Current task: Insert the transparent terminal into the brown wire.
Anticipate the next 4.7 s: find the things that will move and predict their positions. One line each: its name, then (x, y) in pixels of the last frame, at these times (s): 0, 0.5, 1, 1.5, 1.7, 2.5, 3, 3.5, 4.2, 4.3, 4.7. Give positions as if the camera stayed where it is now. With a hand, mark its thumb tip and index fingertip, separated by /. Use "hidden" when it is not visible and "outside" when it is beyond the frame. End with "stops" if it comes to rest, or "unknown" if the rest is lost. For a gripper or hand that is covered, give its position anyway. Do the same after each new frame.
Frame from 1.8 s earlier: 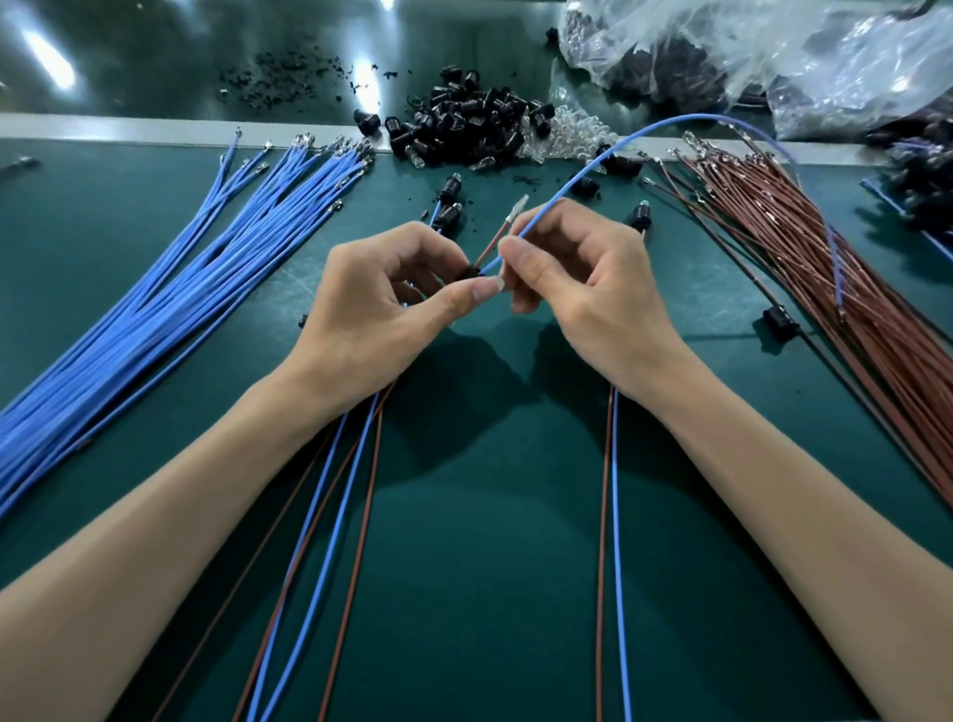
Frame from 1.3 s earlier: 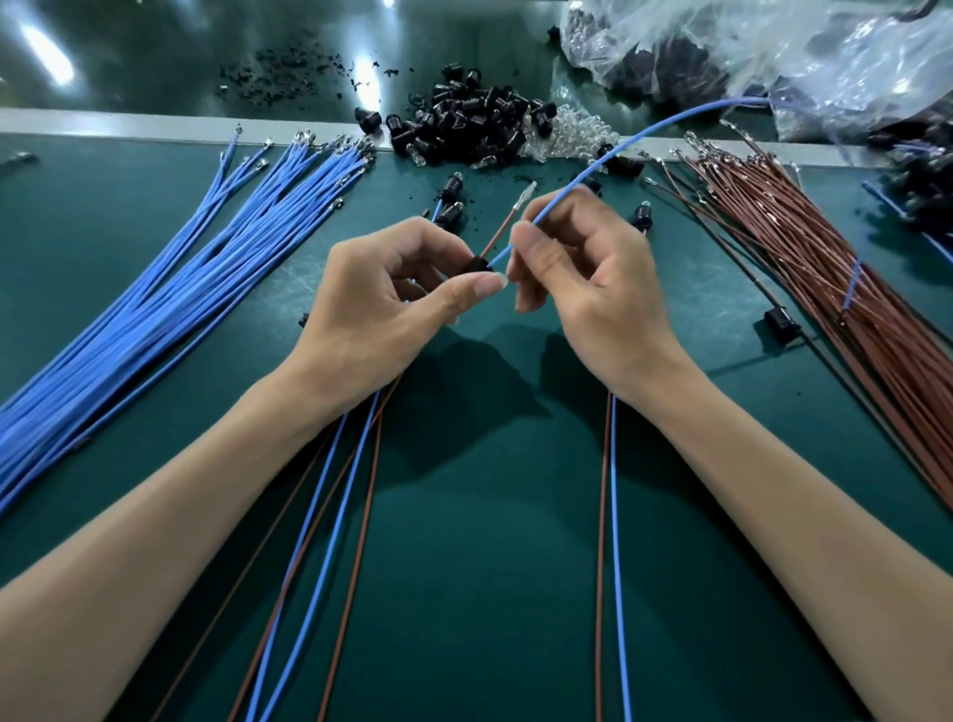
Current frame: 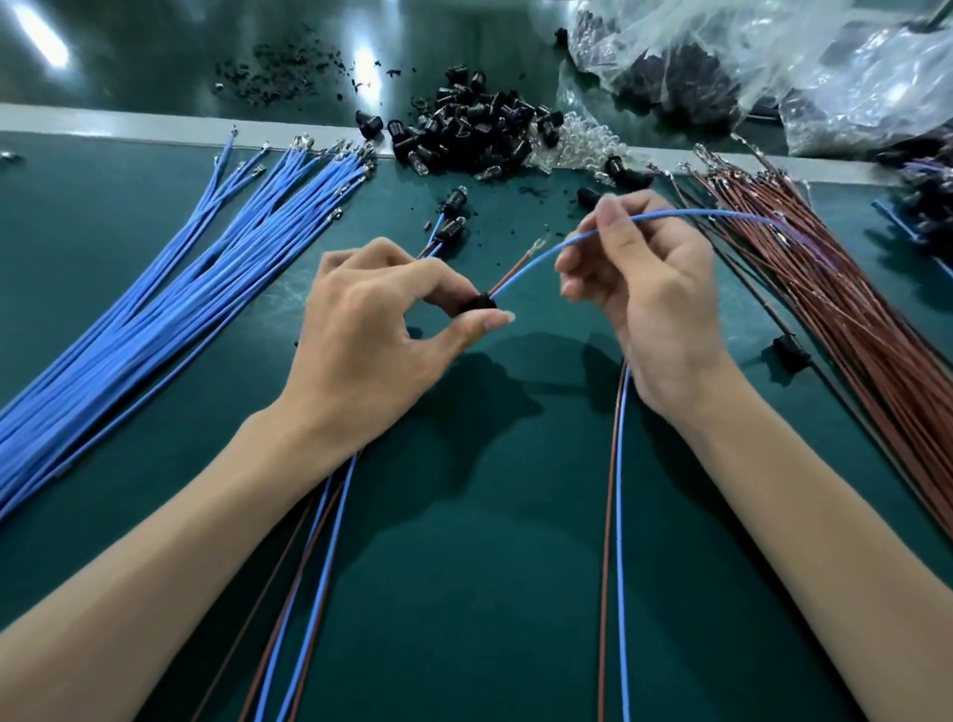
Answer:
blue wire: (581, 237) (505, 290) (411, 411) (379, 458) (375, 469) (370, 483) (366, 485) (356, 497) (358, 495) (357, 496) (330, 499)
brown wire: (320, 524) (333, 510) (327, 528) (329, 524) (326, 524) (317, 531) (311, 536) (303, 531) (305, 530) (304, 531) (298, 534)
black plastic socket: (479, 304) (482, 296) (490, 304) (483, 299) (489, 300) (480, 306) hidden hidden hidden hidden (412, 322)
small transparent terminal: hidden hidden hidden hidden hidden hidden hidden hidden (534, 170) (518, 190) (499, 289)
left hand: (516, 309)/(488, 298) (515, 300)/(495, 299) (521, 309)/(501, 305) (515, 304)/(494, 309) (518, 305)/(497, 308) (501, 316)/(490, 308) (502, 316)/(500, 314) (500, 315)/(494, 320) (490, 307)/(486, 318) (492, 309)/(488, 318) (490, 306)/(479, 317)
right hand: (591, 206)/(583, 233) (560, 231)/(547, 268) (532, 255)/(536, 274) (572, 217)/(544, 243) (555, 232)/(549, 253) (511, 274)/(528, 257) (494, 299)/(509, 286) (572, 137)/(565, 105) (539, 168)/(533, 159) (523, 202)/(519, 196) (505, 285)/(499, 263)

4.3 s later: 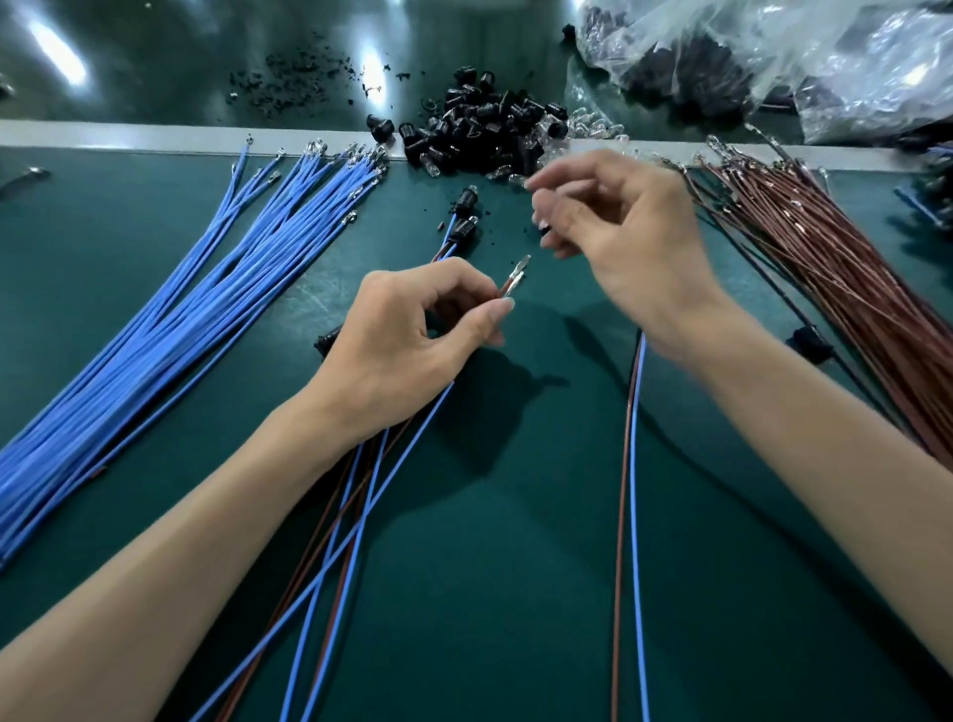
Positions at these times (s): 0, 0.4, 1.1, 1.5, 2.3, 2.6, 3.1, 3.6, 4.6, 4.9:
blue wire: (378, 490) (352, 493) (354, 495) (356, 495) (353, 498) (355, 500) (352, 502) (352, 504) (344, 509) (344, 511)
brown wire: (328, 524) (322, 527) (324, 532) (326, 531) (323, 534) (324, 535) (321, 538) (322, 540) (316, 544) (315, 546)
black plastic socket: hidden (428, 318) (429, 316) (430, 318) (436, 331) (437, 334) (437, 334) (438, 334) (443, 345) (444, 349)
small transparent terminal: (530, 185) (513, 283) (517, 296) (517, 294) (520, 298) (527, 290) (524, 306) (523, 306) (520, 308) (519, 315)
left hand: (506, 303)/(503, 312) (505, 301)/(494, 312) (502, 297)/(498, 309) (508, 298)/(498, 309) (509, 302)/(498, 304) (509, 307)/(498, 312) (513, 308)/(501, 311) (513, 307)/(499, 310) (507, 317)/(487, 326) (507, 326)/(483, 327)
right hand: (535, 197)/(531, 191) (519, 279)/(513, 258) (514, 309)/(511, 299) (519, 300)/(512, 293) (521, 297)/(517, 283) (528, 296)/(519, 274) (527, 301)/(519, 290) (520, 303)/(519, 292) (519, 314)/(512, 304) (521, 319)/(508, 313)

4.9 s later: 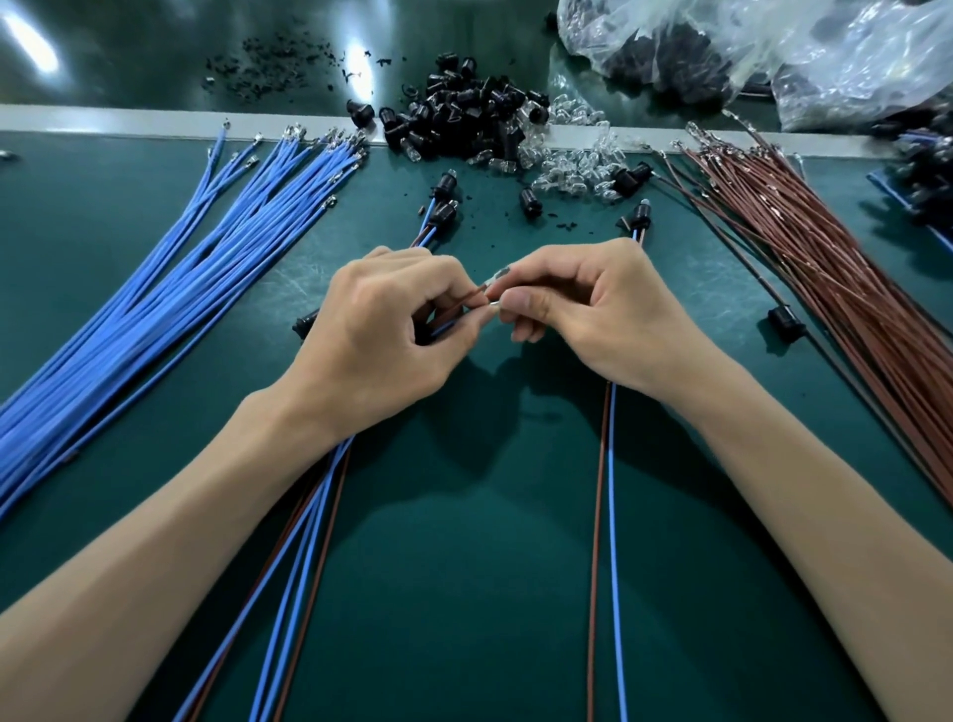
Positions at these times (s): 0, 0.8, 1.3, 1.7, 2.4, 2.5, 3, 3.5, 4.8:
black plastic socket: (421, 330) (431, 344) (420, 318) (409, 308) (401, 304) (401, 305) (402, 307) (404, 309) (417, 330)
small transparent terminal: (496, 296) (510, 303) (502, 283) (499, 273) (491, 274) (492, 273) (491, 285) stops
left hand: (484, 306)/(461, 309) (491, 309)/(468, 321) (492, 292)/(474, 297) (487, 282)/(482, 292) (483, 279)/(476, 291) (482, 280)/(475, 293) (486, 289)/(478, 298) (485, 286)/(475, 300) (476, 302)/(461, 316)
right hand: (498, 300)/(484, 294) (502, 313)/(500, 310) (501, 287)/(495, 268) (495, 287)/(501, 260) (490, 281)/(493, 260) (491, 274)/(495, 251) (489, 279)/(487, 268) (492, 287)/(488, 270) (492, 301)/(487, 296)

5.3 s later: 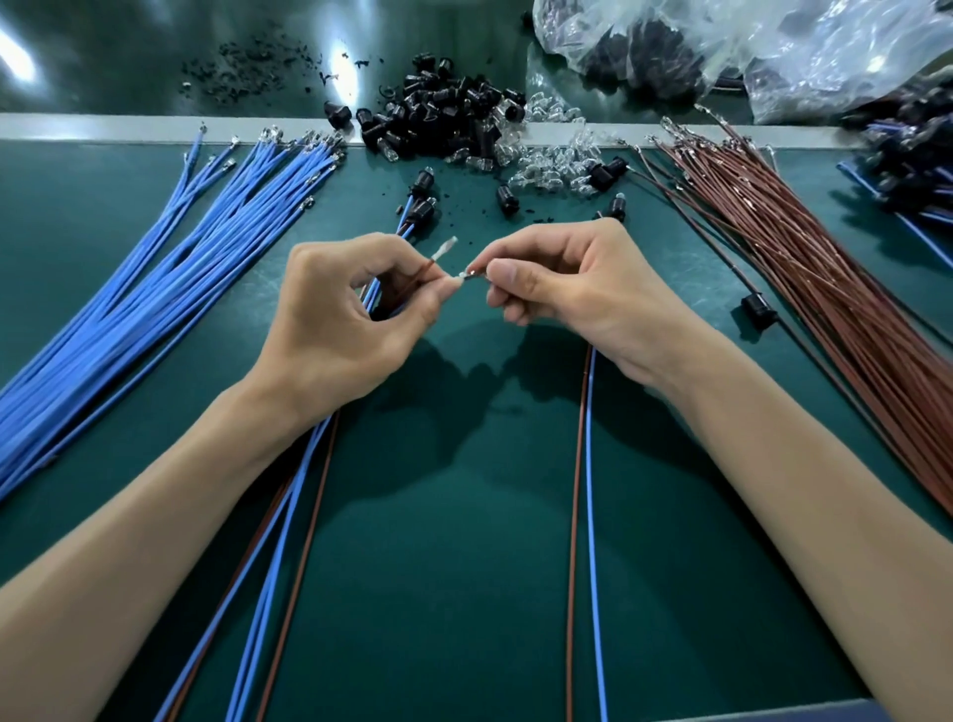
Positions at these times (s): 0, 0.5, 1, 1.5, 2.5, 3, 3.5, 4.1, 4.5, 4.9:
small transparent terminal: (472, 274) (471, 277) (461, 277) (455, 266) (460, 269) (461, 275) (459, 279) (467, 268) stops
left hand: (455, 280)/(444, 289) (453, 279)/(446, 286) (452, 277)/(440, 290) (440, 262)/(427, 274) (459, 261)/(463, 282) (466, 274)/(457, 275) (464, 277)/(463, 303) (460, 278)/(459, 307) stops
right hand: (484, 274)/(472, 274) (473, 271)/(461, 259) (466, 273)/(451, 275) (459, 276)/(450, 281) (468, 270)/(467, 263) (462, 281)/(466, 273) (462, 284)/(459, 271) (463, 279)/(461, 251) (467, 293)/(460, 251) (465, 283)/(464, 254)

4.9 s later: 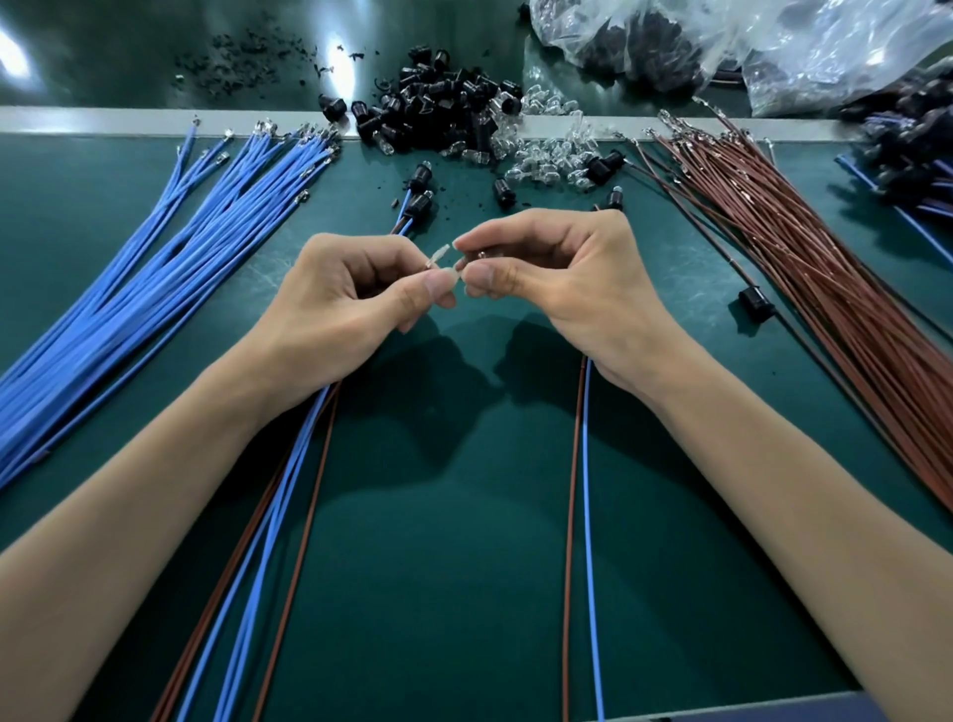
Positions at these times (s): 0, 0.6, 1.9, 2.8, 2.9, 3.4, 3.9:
brown wire: (259, 508) (262, 506) (259, 506) (261, 504) (260, 505) (273, 477) (271, 483)
left hand: (454, 273)/(454, 302) (457, 274)/(453, 307) (455, 268)/(454, 296) (450, 257)/(452, 291) (456, 255)/(456, 286) (424, 217)/(431, 223) (444, 249)/(463, 268)
right hand: (461, 277)/(460, 247) (465, 278)/(457, 254) (454, 276)/(442, 262) (455, 276)/(457, 250) (459, 271)/(456, 247) (445, 275)/(439, 249) (455, 266)/(454, 233)

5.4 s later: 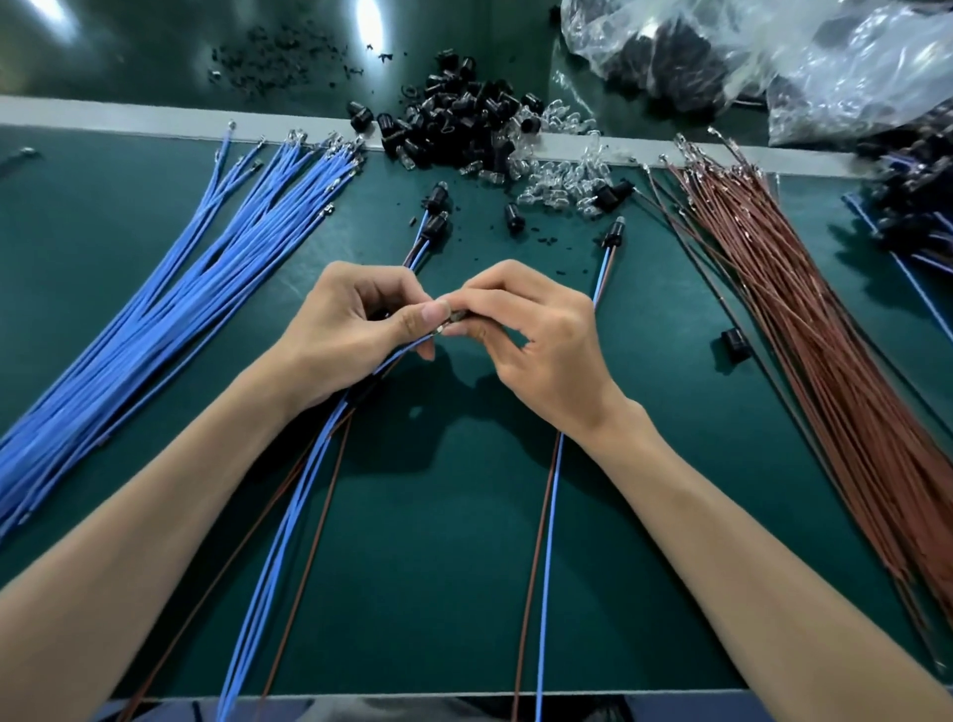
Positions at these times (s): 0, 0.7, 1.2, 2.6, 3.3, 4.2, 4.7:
blue wire: (298, 499) (312, 461) (331, 468) (326, 481) (298, 473) (283, 477) (290, 436)
brown wire: (276, 499) (301, 462) (310, 478) (298, 473) (277, 478) (262, 472) (262, 455)
black plastic socket: (362, 389) (362, 389) hidden (450, 329) (474, 319) (491, 335) (535, 278)
small transparent terminal: (457, 316) (472, 314) (533, 280) (558, 263) (506, 309) (530, 335) (564, 280)
left hand: (448, 304)/(443, 327) (467, 306)/(453, 331) (460, 327)/(458, 304) (456, 339)/(450, 362) (481, 336)/(467, 329) (476, 332)/(460, 382) (457, 298)/(436, 353)
right hand: (463, 302)/(454, 287) (462, 311)/(455, 288) (523, 281)/(518, 272) (544, 271)/(549, 223) (490, 317)/(481, 288) (466, 346)/(473, 327) (507, 290)/(513, 270)

